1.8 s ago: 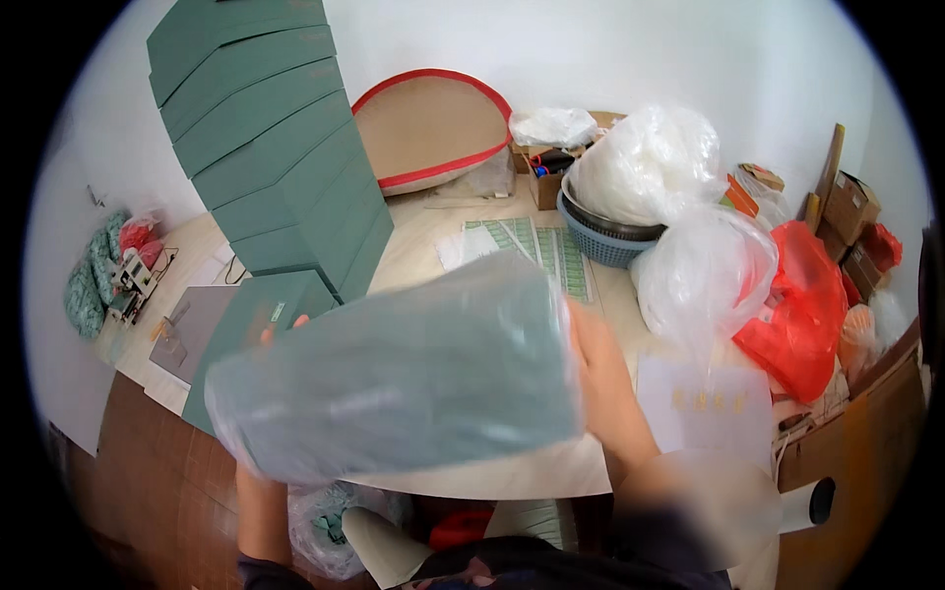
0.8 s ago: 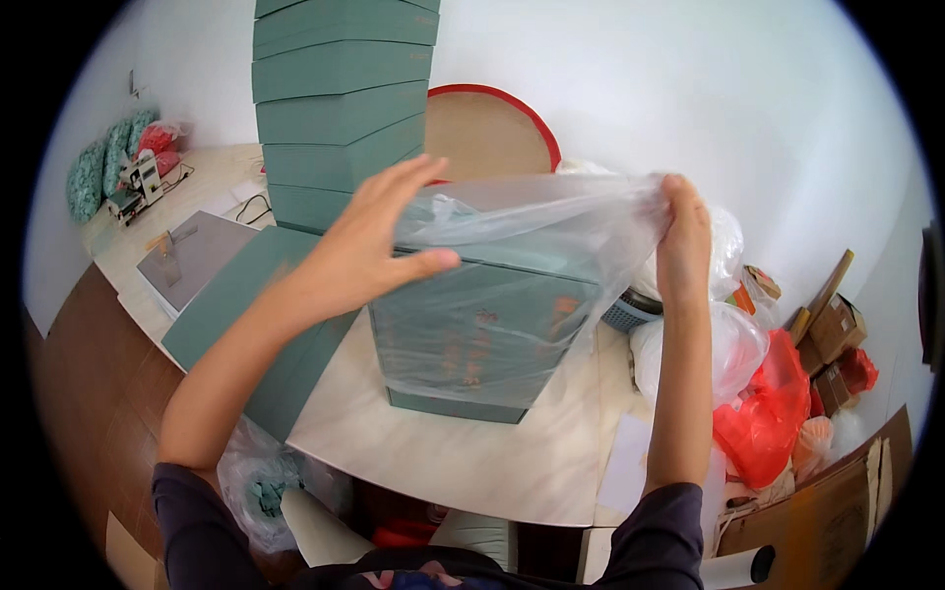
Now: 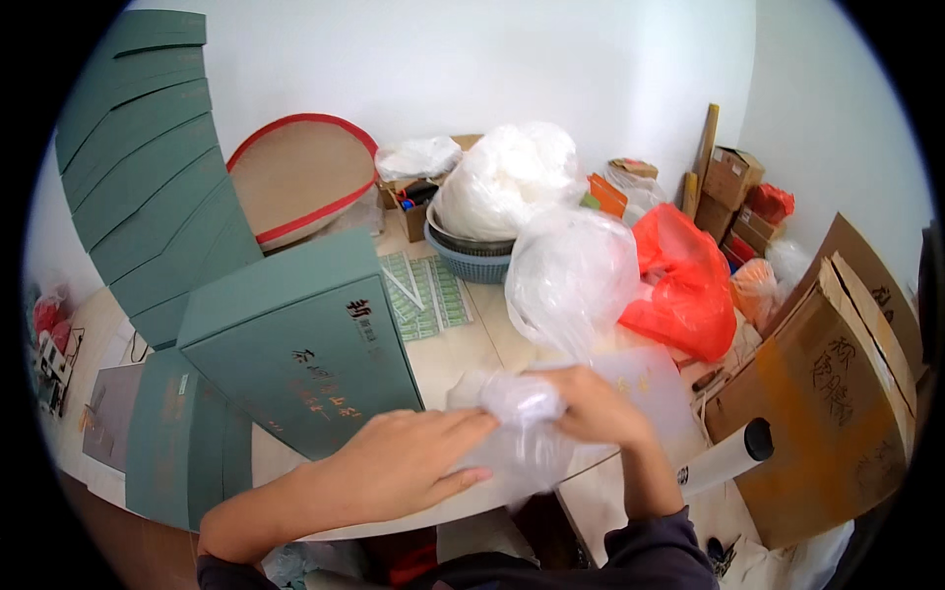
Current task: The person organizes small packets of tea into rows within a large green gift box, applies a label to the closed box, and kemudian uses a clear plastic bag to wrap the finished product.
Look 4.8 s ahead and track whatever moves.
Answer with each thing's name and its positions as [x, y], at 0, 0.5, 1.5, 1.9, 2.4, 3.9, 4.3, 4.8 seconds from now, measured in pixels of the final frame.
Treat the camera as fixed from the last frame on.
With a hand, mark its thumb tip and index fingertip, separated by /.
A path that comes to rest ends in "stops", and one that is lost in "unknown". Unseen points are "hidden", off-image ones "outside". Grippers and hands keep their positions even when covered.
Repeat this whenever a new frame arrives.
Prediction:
green gift box: [307, 351] [307, 351] [307, 351] [326, 364] [302, 410] [370, 438] [371, 442] [364, 414]
clear plastic box wrapper: [512, 428] [562, 279] hidden hidden hidden hidden hidden hidden
left hand: [485, 477]/[487, 423] [515, 303]/[514, 313] outside outside unknown
right hand: [543, 416]/[513, 385] [558, 306]/[562, 289] [599, 310]/[603, 294] [418, 300]/[420, 270] [306, 268]/[323, 248] [499, 385]/[479, 383] [504, 358]/[470, 360] [483, 305]/[445, 315]

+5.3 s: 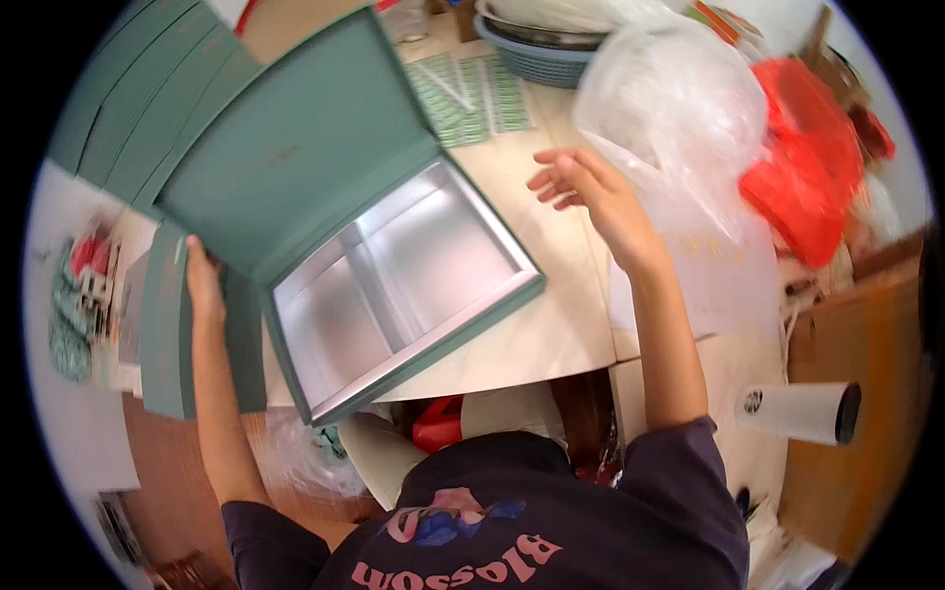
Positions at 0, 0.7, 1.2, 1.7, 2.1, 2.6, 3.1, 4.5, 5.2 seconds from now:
large clear bag of tea packets: [313, 450] [313, 450] [313, 450] [313, 450] [313, 450] [349, 410] [306, 503] [342, 442] [346, 440]
left hand: [188, 240]/[202, 234] [293, 471]/[301, 457] [349, 488]/[351, 476] [355, 533]/[351, 528] [363, 544]/[356, 540] [382, 556]/[375, 551] [382, 557]/[379, 554] [369, 465]/[368, 494] [364, 500]/[364, 501]
right hand: [555, 164]/[532, 166] [380, 311]/[360, 270] [368, 294]/[365, 262] [305, 391]/[294, 386] [333, 432]/[296, 415] [324, 359]/[326, 340] [352, 524]/[351, 527] [386, 484]/[386, 479] [366, 460]/[371, 431]

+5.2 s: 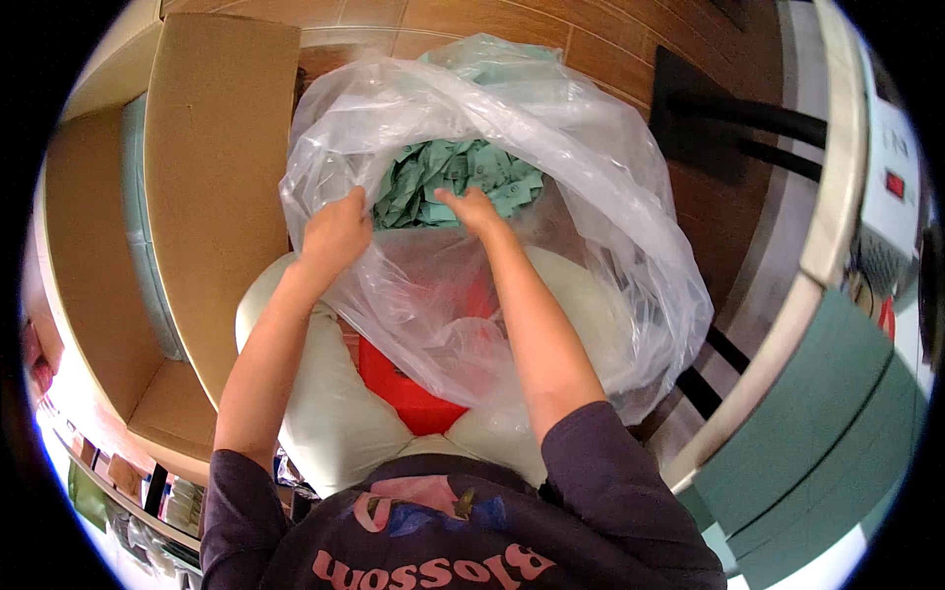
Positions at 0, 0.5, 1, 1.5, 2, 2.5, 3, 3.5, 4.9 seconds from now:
large clear bag of tea packets: [495, 221] [457, 185] [465, 188] [493, 217] [476, 239] stops
bunch of green tea packets: hidden hidden hidden [490, 206] [411, 361] [461, 438] [464, 456] [425, 437] [402, 469]
left hand: [363, 216]/[358, 206] [381, 226]/[379, 205] [386, 216]/[385, 200] [373, 199]/[364, 186] [389, 309]/[391, 270] [410, 460]/[393, 459] [427, 471]/[424, 449] [442, 461]/[408, 381] [435, 484]/[378, 388]
right hand: [431, 194]/[469, 190] [366, 215]/[410, 201] [395, 200]/[423, 197] [504, 199]/[502, 188] [414, 424]/[418, 398] [479, 440]/[487, 418] [481, 471]/[474, 446] [430, 477]/[436, 466] [424, 514]/[441, 515]

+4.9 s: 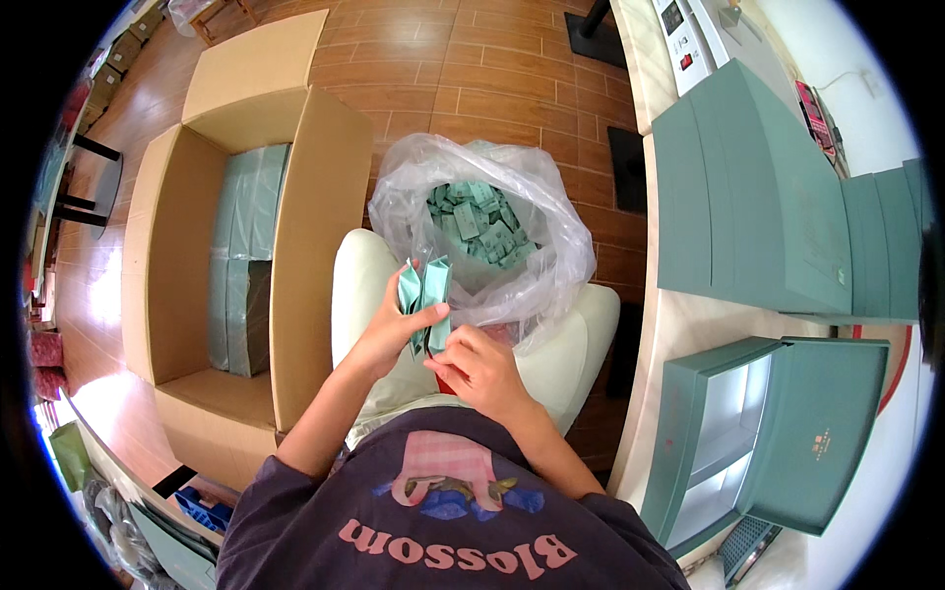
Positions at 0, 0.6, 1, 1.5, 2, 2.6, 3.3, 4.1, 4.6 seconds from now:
bunch of green tea packets: [425, 299] [448, 325] [441, 313] [437, 301] [431, 301] [417, 292] [413, 286] [386, 295] [415, 294]
left hand: [448, 308]/[418, 266] [465, 361]/[452, 272] [457, 321]/[443, 278] [465, 322]/[423, 260] [456, 293]/[425, 263] [433, 280]/[414, 268] [418, 263]/[411, 261] [397, 285]/[381, 265] [400, 280]/[421, 259]
right hand: [437, 362]/[451, 353] [447, 323]/[453, 287] [470, 302]/[478, 267] [473, 313]/[465, 269] [462, 315]/[461, 278] [443, 352]/[436, 340] [446, 349]/[438, 333] [430, 327]/[442, 338] [482, 287]/[452, 279]

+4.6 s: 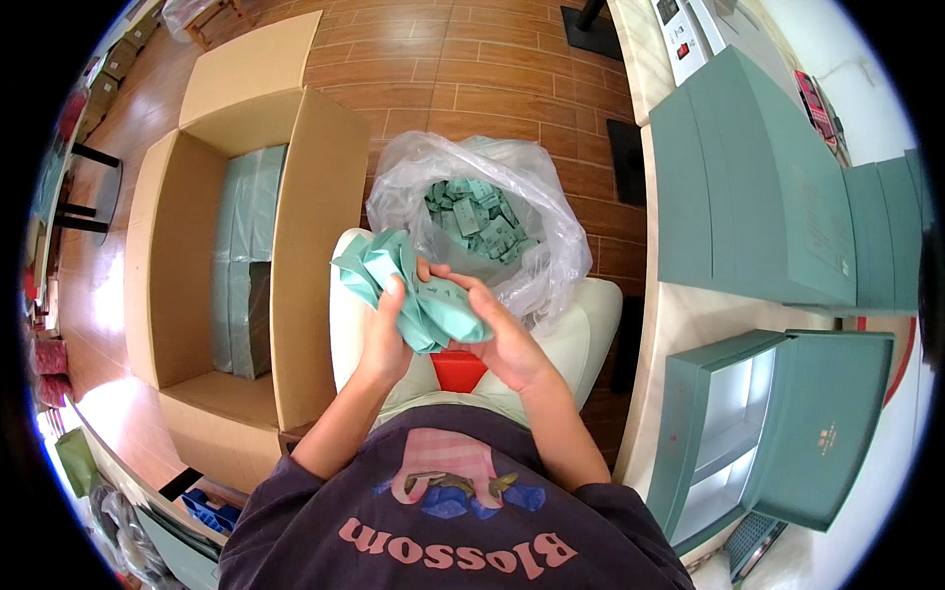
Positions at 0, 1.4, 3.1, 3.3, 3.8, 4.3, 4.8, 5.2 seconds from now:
bunch of green tea packets: [409, 292] [434, 335] [358, 289] [358, 285] [356, 273] [362, 273] [435, 277] [726, 395]
left hand: [391, 279]/[415, 256] [408, 301]/[455, 309] [328, 316]/[326, 276] [324, 307]/[325, 269] [319, 307]/[326, 264] [324, 307]/[340, 260] [387, 302]/[424, 259] [564, 386]/[598, 316]
right hand: [477, 284]/[447, 276] [458, 303]/[456, 266] [424, 354]/[439, 364] [427, 350]/[438, 352] [410, 340]/[422, 322] [424, 325]/[427, 322] [421, 339]/[495, 264] [685, 427]/[727, 409]

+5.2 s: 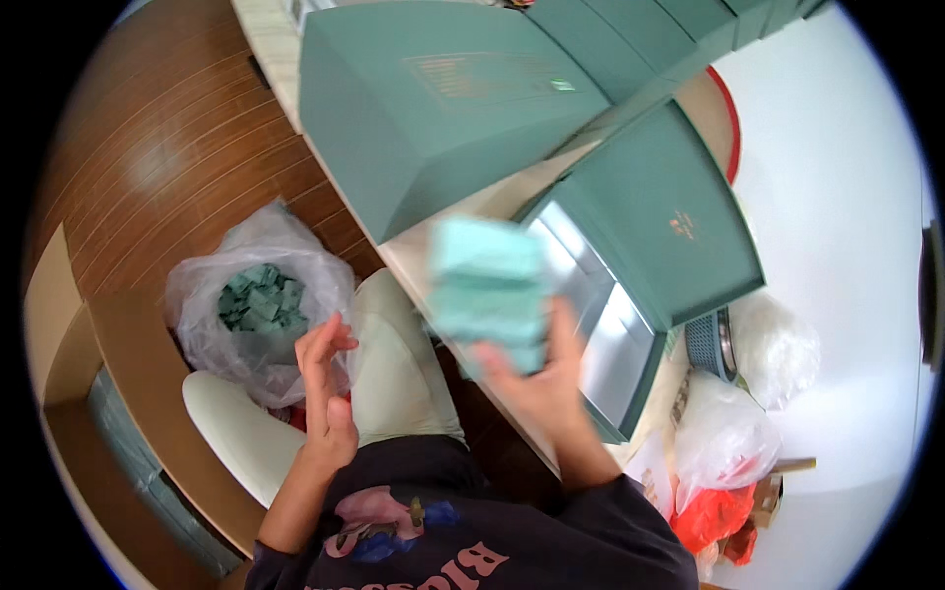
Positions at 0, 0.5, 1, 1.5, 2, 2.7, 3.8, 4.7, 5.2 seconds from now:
large clear bag of tea packets: [261, 304] [261, 304] [261, 304] [261, 304] [261, 304] [261, 304] [261, 304] [233, 287] [239, 287]
bunch of green tea packets: [489, 292] [552, 233] [563, 253] [561, 254] [553, 253] [566, 249] hidden hidden hidden
left hand: [329, 400]/[334, 321] [367, 398]/[377, 379] [360, 392]/[372, 381] [354, 402]/[366, 390] [366, 390]/[374, 377] [557, 308]/[573, 279] [208, 325]/[210, 321] [196, 290]/[190, 284] [187, 285]/[184, 281]
right hand: [475, 347]/[510, 299] [550, 256]/[579, 230] [592, 286]/[614, 263] [603, 272]/[609, 262] [602, 264]/[600, 257] [608, 280]/[609, 270] [241, 256]/[254, 255] [268, 292]/[272, 277] [270, 279]/[281, 273]

